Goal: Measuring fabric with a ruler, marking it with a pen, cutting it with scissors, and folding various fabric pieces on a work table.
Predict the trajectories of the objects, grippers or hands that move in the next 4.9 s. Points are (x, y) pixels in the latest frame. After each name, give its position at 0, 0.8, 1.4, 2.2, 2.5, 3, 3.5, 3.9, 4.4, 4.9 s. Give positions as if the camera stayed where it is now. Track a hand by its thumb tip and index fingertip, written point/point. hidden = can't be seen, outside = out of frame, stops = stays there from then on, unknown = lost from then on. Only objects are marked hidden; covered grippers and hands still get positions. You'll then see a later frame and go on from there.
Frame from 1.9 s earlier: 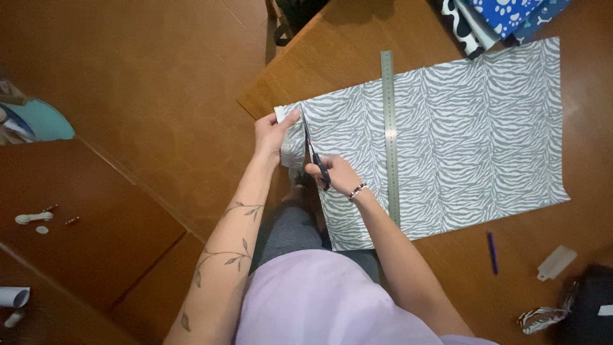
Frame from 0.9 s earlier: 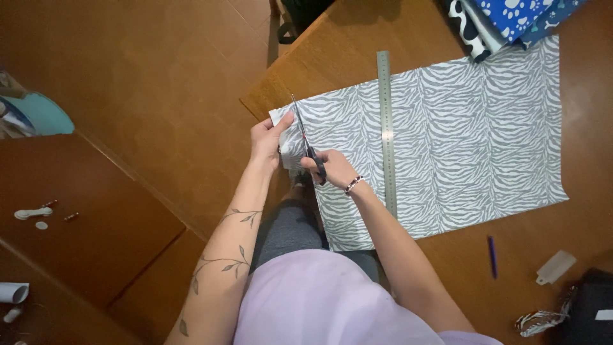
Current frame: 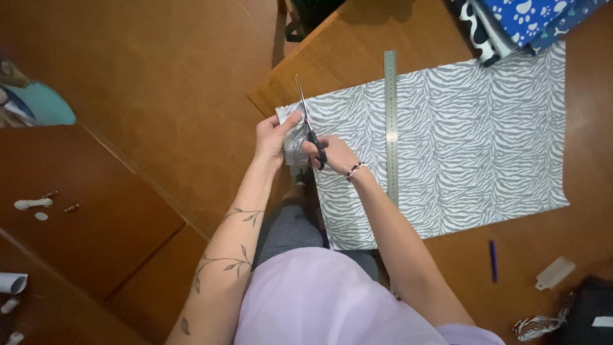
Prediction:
black-handled scissors: (311, 133) (419, 143) (424, 145) (424, 145) (424, 145) (424, 145) (424, 145) (417, 138) (528, 241) (553, 261)
narrow zebra-print fabric strip: (296, 146) (328, 155) (549, 268) (544, 329) outside outside outside stops
left hand: (304, 110)/(298, 114) (322, 133)/(317, 130) (445, 150)/(460, 103) (467, 259)/(472, 250) (468, 277)/(471, 268) outside (377, 224)/(389, 216) (249, 124)/(250, 113) unknown
right hand: (295, 145)/(312, 163) (418, 164)/(427, 156) (435, 254)/(439, 244) (473, 265)/(500, 262) (517, 288)/(525, 279) (522, 304)/(547, 319) (394, 198)/(418, 182) (391, 160)/(418, 134) (494, 233)/(520, 248) (403, 214)/(440, 194)

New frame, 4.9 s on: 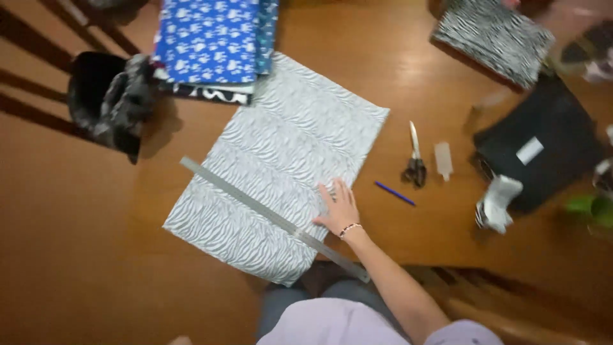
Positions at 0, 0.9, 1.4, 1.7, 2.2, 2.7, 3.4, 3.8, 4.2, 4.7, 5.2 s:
large pale zebra-print fabric: (280, 168) (322, 139) (314, 142) (312, 136) (328, 140) (332, 144) (326, 148) (327, 155) (322, 156) (326, 153) (329, 149)
long metal ruler: (273, 218) (322, 196) (429, 146) (434, 143) (441, 148) stops
left hand: (187, 344)/(173, 341) (235, 221)/(226, 218) (236, 222)/(228, 221) (243, 223)/(238, 222) (257, 235)/(255, 237) (279, 233)/(272, 231) (315, 242)/(311, 243) (318, 237)/(314, 241) (317, 235)/(313, 239) (370, 241)/(363, 244) (368, 242)/(363, 247)
right hand: (313, 221)/(321, 186) (331, 204)/(336, 197) (426, 173)/(436, 161) (432, 161)/(442, 152) (291, 231)/(291, 223) (281, 236)/(281, 228) (335, 233)/(330, 227) (324, 242)/(322, 233) (354, 232)/(348, 223) (378, 242)/(376, 239) (386, 248)/(383, 242)

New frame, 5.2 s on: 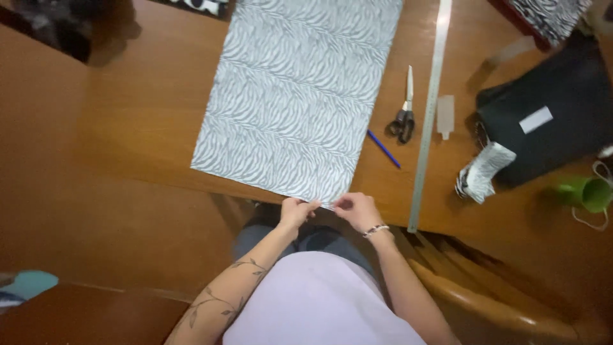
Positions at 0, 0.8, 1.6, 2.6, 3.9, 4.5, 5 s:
large pale zebra-print fabric: (297, 86) (292, 63) (296, 60) (315, 69) (317, 78) (318, 66) (318, 66)
left hand: (320, 202)/(315, 206) (255, 136)/(257, 137) (224, 70)/(223, 69) (249, 79)/(245, 78) outside outside (257, 97)/(260, 67)
right hand: (335, 211)/(334, 204) (260, 145)/(262, 136) (225, 83)/(233, 88) (264, 72)/(270, 71) outside (364, 11)/(363, 12) (335, 90)/(336, 90)

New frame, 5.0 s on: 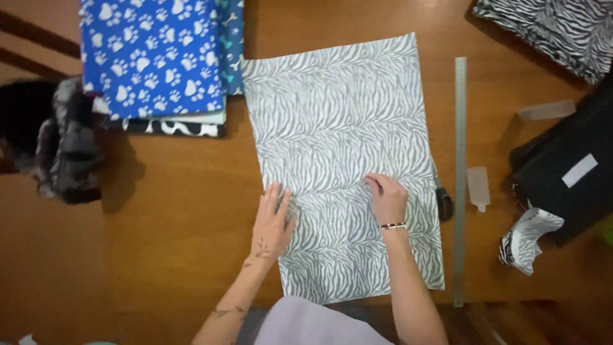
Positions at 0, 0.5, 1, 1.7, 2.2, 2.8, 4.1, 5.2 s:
large pale zebra-print fabric: (347, 168) (346, 170) (347, 172) (349, 174) (347, 175) (343, 172) (330, 165) (338, 175)
left hand: (294, 215)/(290, 189) (276, 216)/(270, 203) (287, 213)/(278, 208) (304, 203)/(301, 200) (283, 205)/(277, 208) (271, 202)/(259, 197) (264, 195)/(255, 193) (267, 200)/(257, 203)
right hand: (366, 179)/(367, 178) (363, 181)/(364, 181) (362, 181)/(364, 179) (435, 212)/(444, 209) (408, 214)/(413, 209) (568, 114)/(570, 109) (560, 108)/(556, 108) (433, 163)/(438, 162)

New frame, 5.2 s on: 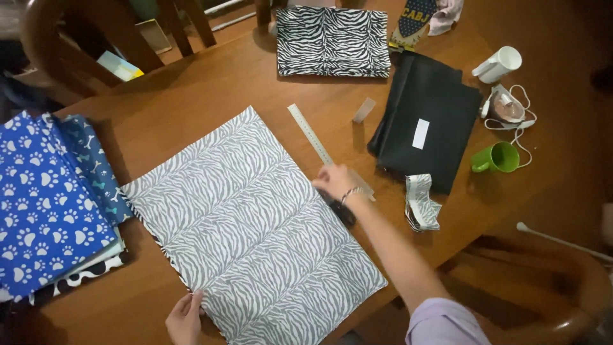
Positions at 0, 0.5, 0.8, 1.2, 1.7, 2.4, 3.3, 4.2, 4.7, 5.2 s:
large pale zebra-print fabric: (255, 232) (255, 236) (251, 240) (246, 241) (250, 238) (250, 238) (250, 238) (255, 237) (250, 243) (247, 243)
left hand: (200, 290)/(195, 298) (205, 295)/(198, 295) (192, 284)/(187, 284) (186, 285)/(184, 281) (179, 211)/(166, 198) outside (168, 210)/(158, 203) (191, 273)/(187, 272) (185, 283)/(175, 277) (189, 282)/(179, 275)
right hand: (311, 184)/(318, 181) (410, 236)/(421, 250) (553, 315)/(595, 305) (543, 302)/(575, 292) (356, 157)/(358, 143) outside (291, 166)/(288, 157) (316, 197)/(320, 178) (312, 204)/(319, 189) (271, 174)/(269, 157)

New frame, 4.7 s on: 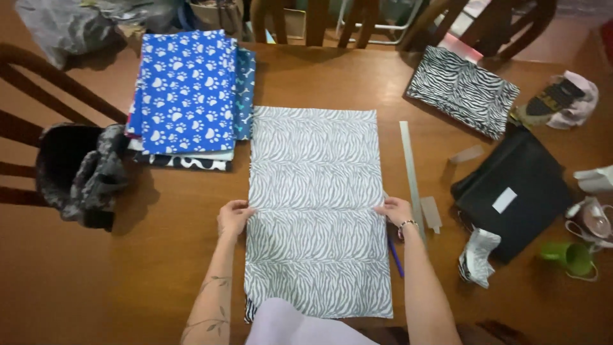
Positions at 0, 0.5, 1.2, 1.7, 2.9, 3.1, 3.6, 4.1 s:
large pale zebra-print fabric: (316, 209) (318, 206) (309, 271) (268, 237) (290, 251) (288, 252) (286, 251) (313, 243)
left hand: (252, 211)/(246, 203) (255, 212)/(249, 203) (253, 203)/(256, 190) (223, 172)/(235, 166) (255, 315)/(257, 304) (271, 232)/(262, 218) (267, 225)/(261, 208) (286, 222)/(262, 187)
right hand: (374, 209)/(384, 200) (362, 164)/(367, 150) (392, 251)/(388, 247) (412, 205)/(415, 204) (367, 277)/(394, 271) (344, 279)/(353, 276) (297, 310)/(304, 301) (350, 278)/(360, 267)

